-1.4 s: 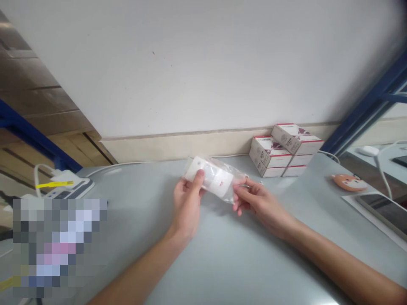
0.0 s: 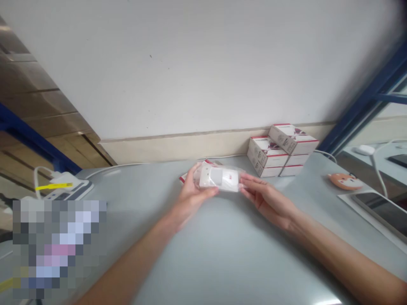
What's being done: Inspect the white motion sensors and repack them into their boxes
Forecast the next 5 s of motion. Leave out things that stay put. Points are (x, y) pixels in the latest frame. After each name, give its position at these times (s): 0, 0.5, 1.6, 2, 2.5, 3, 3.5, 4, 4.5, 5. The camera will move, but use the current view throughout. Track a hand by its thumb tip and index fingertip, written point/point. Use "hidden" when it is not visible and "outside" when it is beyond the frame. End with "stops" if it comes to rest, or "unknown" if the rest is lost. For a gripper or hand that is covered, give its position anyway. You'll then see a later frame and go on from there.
white motion sensor in clear plastic bag: (219, 179) (219, 177) (237, 196) (222, 185) (227, 182) (223, 184) (221, 202) (220, 198) (244, 169) (242, 171)
red and white sensor box: (191, 173) (191, 173) (191, 173) (191, 173) (191, 173) (191, 173) (191, 173) (191, 173) (205, 186) (218, 193)
left hand: (216, 186)/(205, 163) (213, 182)/(203, 170) (234, 214)/(232, 188) (211, 176)/(210, 169) (208, 199)/(228, 183) (224, 192)/(224, 177) (214, 178)/(217, 203) (205, 175)/(214, 188) (203, 196)/(206, 180) (224, 208)/(221, 175)
right hand: (240, 181)/(238, 176) (243, 178)/(240, 177) (247, 185)/(249, 181) (244, 179)/(247, 186) (245, 177)/(248, 183) (244, 181)/(245, 186) (232, 219)/(241, 193) (225, 229)/(215, 197) (238, 187)/(239, 164) (248, 189)/(235, 175)

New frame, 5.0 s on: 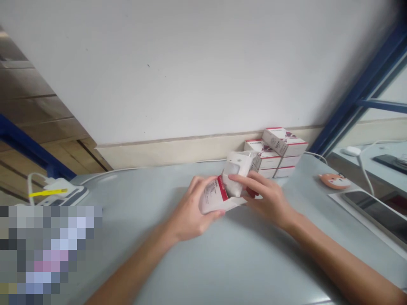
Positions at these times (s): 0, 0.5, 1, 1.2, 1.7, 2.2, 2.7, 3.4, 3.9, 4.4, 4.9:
white motion sensor in clear plastic bag: (237, 173) (234, 173) (230, 174) (224, 181) (228, 190) (203, 181) (209, 179) hidden hidden hidden hidden
red and white sensor box: (214, 195) (214, 194) (213, 192) (214, 190) (218, 196) (203, 185) (208, 187) (204, 194) (214, 195) (220, 192) (220, 194)
white mounting bracket: (239, 181) (239, 181) (239, 181) (239, 181) (239, 181) (239, 181) (238, 176) (200, 180) (212, 181) (219, 182) (218, 185)
small white mounting piece: (253, 185) (253, 185) (253, 185) (253, 185) (253, 185) (253, 185) (253, 185) (253, 185) (253, 185) (257, 167) (230, 178)
left hand: (221, 209)/(217, 177) (222, 206)/(215, 174) (222, 202)/(212, 172) (222, 202)/(210, 171) (227, 210)/(212, 177) (222, 197)/(190, 181) (217, 192)/(194, 181) (215, 191)/(195, 185) (221, 196)/(202, 188) (224, 204)/(210, 188) (227, 206)/(216, 183)
right hand: (243, 190)/(230, 177) (239, 188)/(239, 162) (244, 184)/(239, 160) (246, 186)/(226, 179) (245, 198)/(226, 181) (255, 171)/(249, 162) (243, 177)/(242, 174) (213, 177)/(207, 182) (248, 175)/(243, 171) (254, 171)/(256, 165) (254, 183)/(235, 189)

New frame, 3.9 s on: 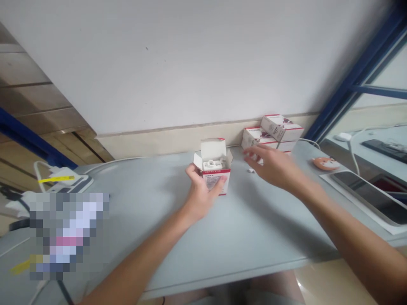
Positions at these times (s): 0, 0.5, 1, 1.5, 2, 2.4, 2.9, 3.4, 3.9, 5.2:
red and white sensor box: (216, 176) (225, 171) (223, 171) (224, 174) (224, 176) (223, 173) (225, 168) (226, 164) (226, 163) (223, 160)
white mounting bracket: (214, 164) (220, 165) (220, 167) (222, 168) (219, 168) (220, 167) hidden hidden hidden hidden
small white mounting piece: (251, 170) (256, 149) (230, 161) hidden hidden hidden hidden hidden hidden hidden
left hand: (222, 178)/(204, 171) (224, 185)/(212, 171) (227, 187)/(217, 166) (229, 186)/(220, 167) (230, 186)/(220, 169) (226, 186)/(210, 168) (221, 183)/(213, 166) (225, 184)/(208, 163) (222, 182)/(209, 160) (227, 184)/(215, 162)
right hand: (246, 159)/(242, 156) (252, 153)/(254, 147) (253, 164)/(236, 170) (251, 165)/(217, 155) (255, 169)/(215, 158) (247, 167)/(219, 158) (231, 163)/(227, 161) (235, 165)/(233, 160) (235, 162)/(228, 162) (222, 184)/(223, 154)

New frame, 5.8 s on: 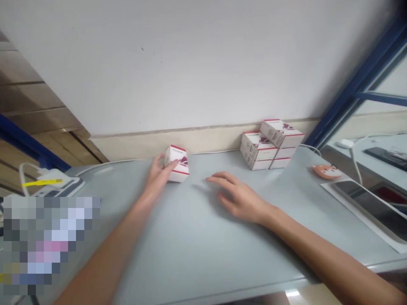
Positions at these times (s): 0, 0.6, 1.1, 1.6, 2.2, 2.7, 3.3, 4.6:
red and white sensor box: (258, 146) (258, 146) (255, 146) (223, 154) (219, 178) (227, 177) (222, 183) (209, 172)
left hand: (179, 161)/(166, 154) (180, 173)/(175, 159) (182, 173)/(178, 159) (200, 173)/(194, 159) (217, 190)/(211, 163) (213, 192)/(213, 167) (217, 194)/(224, 185) (206, 182)/(201, 178)
right hand: (223, 197)/(206, 181) (253, 157)/(250, 146) (255, 158)/(254, 145) (247, 153)/(239, 155) (229, 181)/(229, 164) (249, 165)/(246, 177) (235, 173)/(228, 156) (232, 180)/(222, 170)

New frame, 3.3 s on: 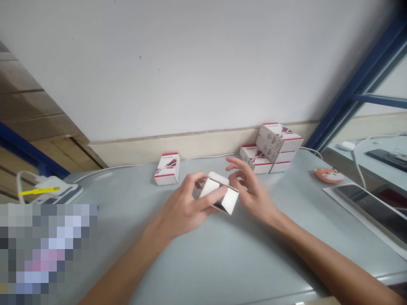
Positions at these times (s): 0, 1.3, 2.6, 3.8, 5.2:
red and white sensor box: (218, 193) (206, 180) (198, 173) (207, 172) (212, 168)
white motion sensor with antenna: hidden (207, 178) (249, 166) (237, 174) (214, 197)
clear plastic bag: hidden (209, 177) (251, 165) (239, 172) (237, 159)
left hand: (216, 201)/(222, 192) (204, 189)/(198, 184) (198, 181)/(180, 154) (203, 185)/(206, 172) (213, 201)/(219, 183)
right hand: (233, 178)/(226, 161) (231, 186)/(220, 176) (262, 150)/(265, 161) (250, 162)/(253, 167) (250, 154)/(254, 158)

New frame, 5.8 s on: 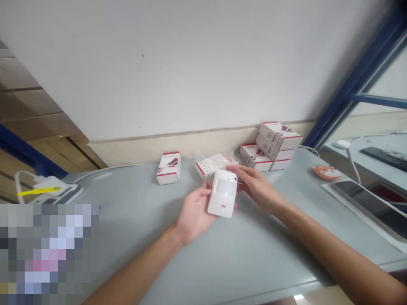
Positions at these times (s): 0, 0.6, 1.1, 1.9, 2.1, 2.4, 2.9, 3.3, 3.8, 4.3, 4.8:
white motion sensor with antenna: (223, 193) (223, 198) (231, 213) (214, 202) (221, 204) (225, 207) (226, 208) (223, 203) (212, 194) (182, 171) (181, 172)
left hand: (215, 188)/(224, 179) (216, 190)/(225, 183) (223, 202)/(241, 215) (208, 193)/(225, 198) (212, 195)/(230, 196) (216, 198)/(232, 199) (219, 198)/(233, 196) (217, 191)/(230, 194) (206, 182)/(223, 188) (176, 167)/(187, 161) (177, 166)/(185, 161)
right hand: (233, 168)/(226, 173) (239, 162)/(239, 174) (287, 135)/(289, 141) (293, 132)/(283, 133) (267, 145)/(257, 144) (270, 143)/(264, 140) (285, 138)/(292, 127) (267, 148)/(257, 144) (232, 181)/(222, 169) (235, 174)/(230, 162) (234, 170)/(230, 162)

